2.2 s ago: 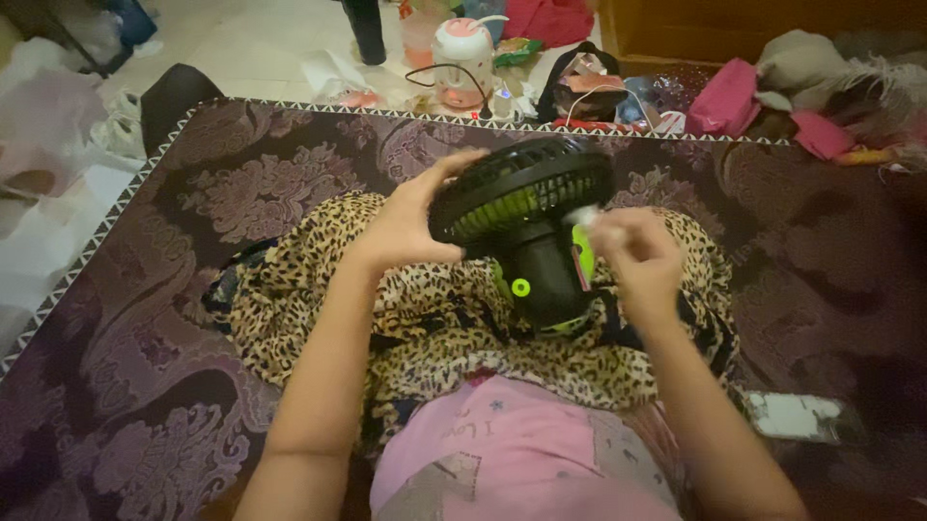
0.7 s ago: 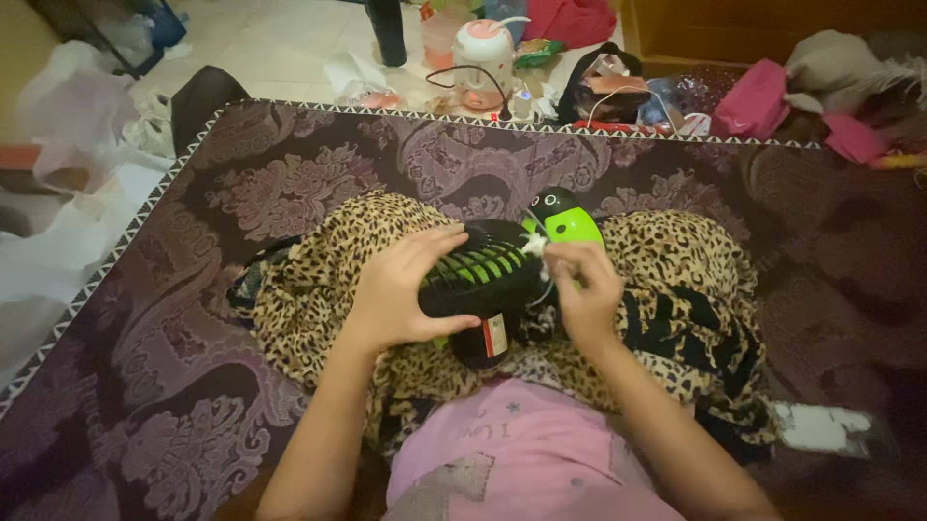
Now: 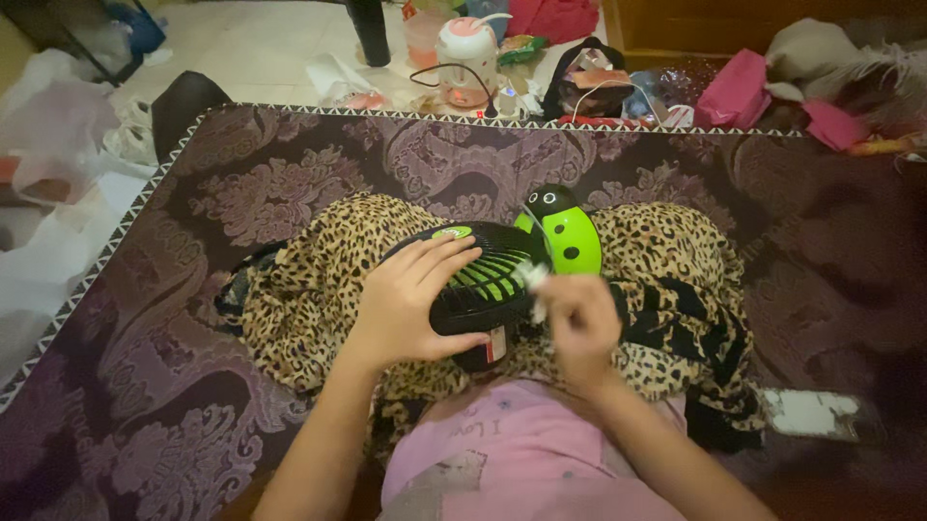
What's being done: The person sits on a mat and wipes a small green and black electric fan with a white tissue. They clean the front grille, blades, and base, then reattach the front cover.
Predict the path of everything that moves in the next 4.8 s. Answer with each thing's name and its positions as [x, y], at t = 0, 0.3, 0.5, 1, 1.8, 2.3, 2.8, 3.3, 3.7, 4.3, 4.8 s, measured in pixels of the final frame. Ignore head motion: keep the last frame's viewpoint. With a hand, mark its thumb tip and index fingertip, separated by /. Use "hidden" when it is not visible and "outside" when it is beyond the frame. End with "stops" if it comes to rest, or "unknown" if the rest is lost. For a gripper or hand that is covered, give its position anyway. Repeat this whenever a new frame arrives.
green and black ladybug fan: [492, 275] [503, 273] [527, 266] [516, 243] [575, 247] [612, 225] [632, 247] [622, 249] [557, 234] [561, 250] [547, 253]
crumpled white tissue: [533, 278] [512, 277] [525, 256] [576, 196] [668, 151] [723, 125] [692, 163] [666, 196] [649, 217] [560, 188] [498, 167]
left hand: [483, 333]/[474, 250] [492, 314]/[474, 232] [540, 287]/[522, 196] [469, 235]/[468, 168] [606, 213]/[572, 127] [587, 245]/[565, 155] [591, 265]/[577, 213] [566, 270]/[554, 250] [500, 249]/[448, 175] [469, 296]/[428, 204] [487, 329]/[462, 218]
right hand: [552, 287]/[547, 284] [531, 298]/[525, 285] [537, 270]/[528, 255] [596, 192]/[588, 196] [639, 134]/[614, 121] [752, 113]/[729, 113] [680, 159]/[669, 154] [702, 176]/[694, 165] [670, 201]/[659, 190] [469, 256]/[447, 245] [496, 165]/[473, 156]

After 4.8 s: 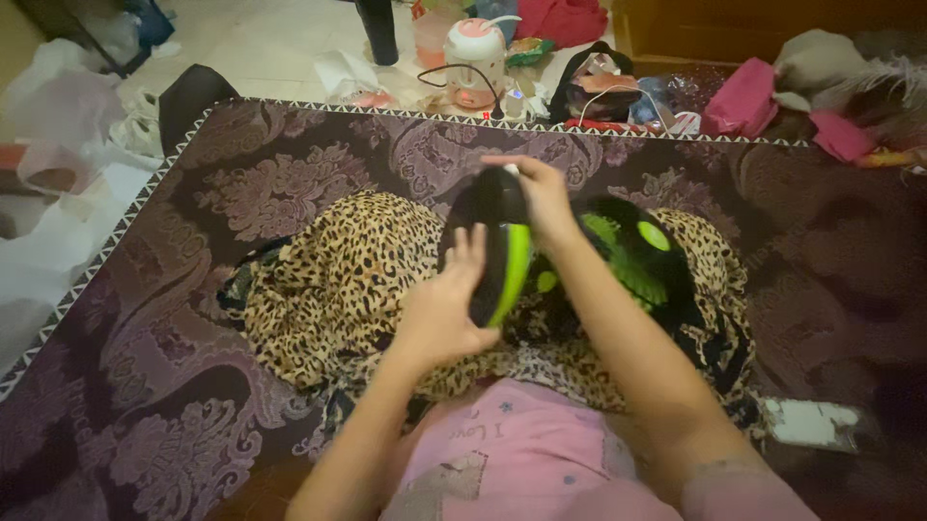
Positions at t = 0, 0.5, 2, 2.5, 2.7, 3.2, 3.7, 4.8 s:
green and black ladybug fan: [558, 260] [564, 250] [613, 226] [595, 226] [588, 227] [600, 228] [585, 232] [583, 242]
crumpled white tissue: [511, 171] hidden [553, 307] [598, 223] [614, 260] [539, 291] [529, 214] [609, 172]
left hand: [495, 334]/[475, 223] [524, 339]/[558, 239] [597, 300]/[587, 219] [601, 301]/[575, 213] [600, 300]/[586, 233] [606, 300]/[597, 226] [589, 299]/[575, 233] [586, 309]/[576, 248]
right hand: [509, 169]/[487, 159] [654, 189]/[586, 161] [594, 286]/[552, 271] [625, 254]/[605, 225] [643, 263]/[606, 247] [586, 285]/[568, 270] [568, 231]/[559, 216] [627, 179]/[628, 159]

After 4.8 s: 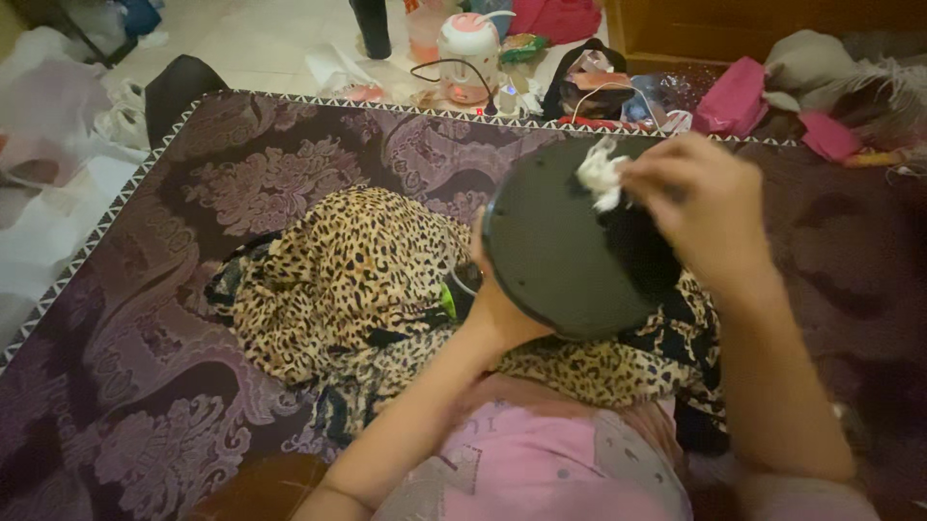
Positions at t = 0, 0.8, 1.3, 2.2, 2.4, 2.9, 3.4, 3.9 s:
green and black ladybug fan: [577, 243] [586, 243] [544, 257] [543, 254] [536, 256] [573, 242] [490, 240] [373, 205]
crumpled white tissue: [603, 174] [520, 313] [556, 188] [647, 141] [626, 153] [563, 253] [492, 365] [471, 302]
left hand: [579, 309]/[569, 249] [566, 286]/[563, 247] [541, 310]/[543, 271] [531, 317]/[532, 286] [528, 329]/[531, 297] [433, 247]/[464, 230] [414, 240]/[504, 244] [351, 259]/[373, 225]
right hand: [620, 181]/[621, 161] [566, 309]/[548, 293] [579, 198]/[576, 176] [666, 154]/[660, 142] [683, 182]/[615, 187] [645, 205]/[630, 179] [548, 431]/[500, 355] [504, 331]/[483, 290]

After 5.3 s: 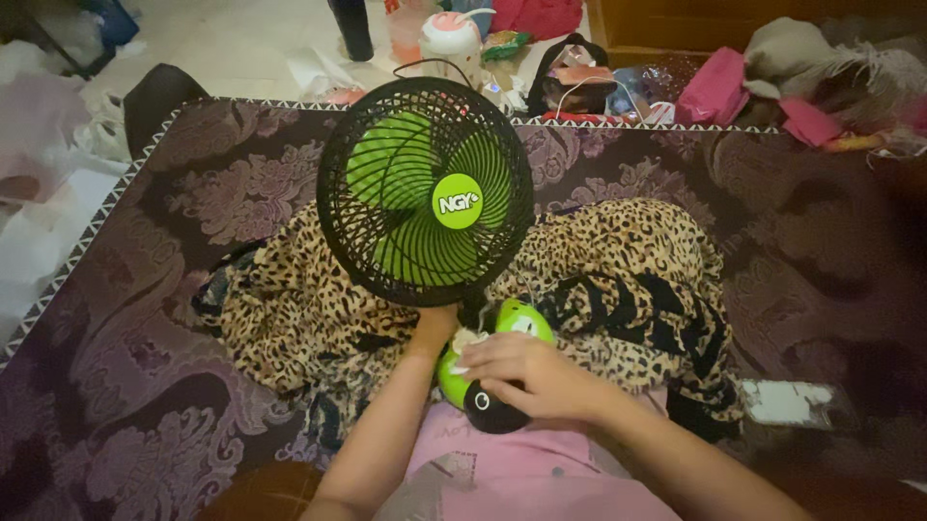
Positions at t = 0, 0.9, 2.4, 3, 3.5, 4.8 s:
green and black ladybug fan: [442, 239] [466, 242] [476, 255] [480, 244] [480, 248] [525, 242]
crumpled white tissue: [466, 347] [484, 333] [466, 352] [466, 355] [487, 347] [508, 343]
left hand: [454, 287]/[459, 267] [467, 283]/[466, 263] [457, 265]/[475, 251] [458, 265]/[473, 252] [469, 279]/[468, 256] [501, 261]/[524, 257]
right hand: [493, 376]/[476, 366] [497, 367]/[479, 349] [489, 390]/[472, 374] [493, 395]/[474, 378] [510, 381]/[488, 369] [536, 403]/[511, 367]

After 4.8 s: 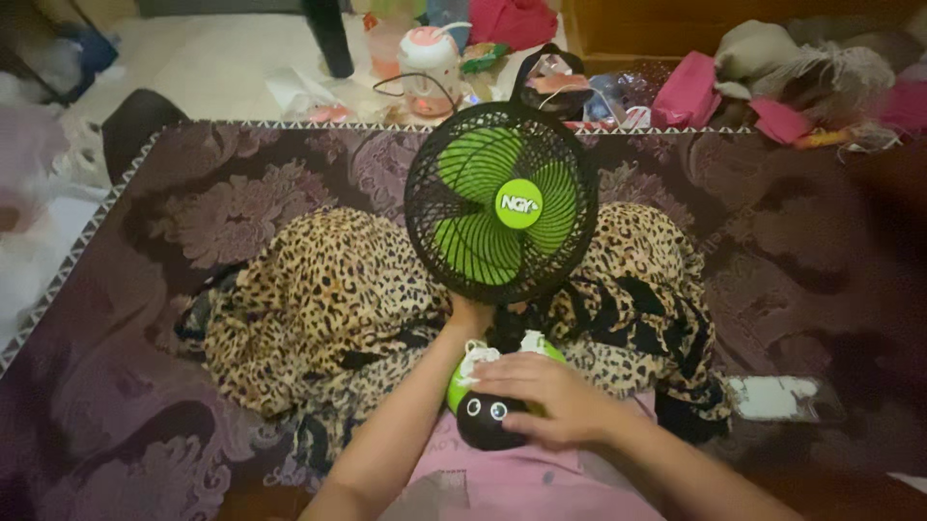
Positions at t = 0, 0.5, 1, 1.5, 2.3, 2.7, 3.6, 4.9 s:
green and black ladybug fan: [501, 258] [507, 269] [511, 267] [500, 231] [444, 204] [401, 190] [465, 221] [477, 194]
crumpled white tissue: [482, 360] [484, 364] [501, 344] [485, 373] [547, 268] [551, 234] [531, 299] [488, 296]
left hand: [479, 277]/[502, 272] [492, 289]/[505, 276] [461, 278]/[496, 267] [463, 266]/[481, 245] [484, 255]/[480, 257] [466, 246]/[459, 251] [480, 268]/[485, 249] [443, 202]/[489, 213]
right hand: [511, 419]/[487, 384] [512, 399]/[487, 381] [518, 375]/[495, 355] [513, 424]/[491, 398] [510, 328]/[520, 276] [504, 288]/[528, 237] [497, 362]/[525, 297] [516, 302]/[497, 301]

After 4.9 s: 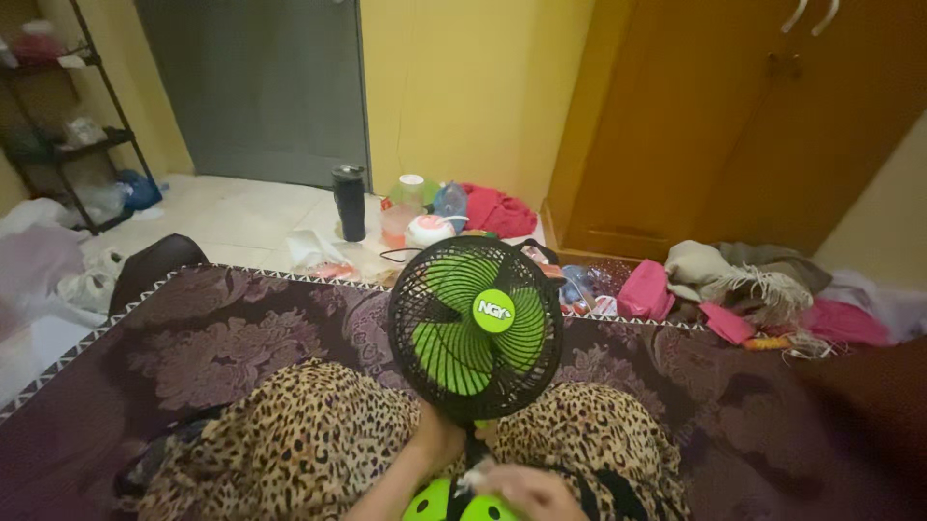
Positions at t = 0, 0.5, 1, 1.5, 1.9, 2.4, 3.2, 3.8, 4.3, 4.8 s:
green and black ladybug fan: [472, 369] [465, 345] [456, 308] [467, 281] [451, 272] [440, 275] [451, 319] [456, 319] stops
crumpled white tissue: [475, 479] [462, 426] [462, 365] [472, 307] [452, 286] [463, 281] [524, 309] [465, 220] [459, 219] [449, 220]
left hand: [440, 373]/[482, 388] [431, 339]/[473, 344] [422, 306]/[465, 322] [443, 285]/[454, 279] [436, 283]/[441, 299] [424, 290]/[434, 282] [451, 335]/[456, 319] [457, 311]/[461, 303] [450, 322]/[463, 320] [450, 313]/[468, 313]
right hand: [504, 489]/[484, 485] [489, 439]/[466, 440] [477, 384]/[461, 373] [454, 340]/[464, 313] [430, 329]/[445, 297] [445, 314]/[456, 288] [532, 286]/[529, 293] [461, 234]/[461, 214] [461, 222]/[460, 213] [451, 235]/[448, 219]

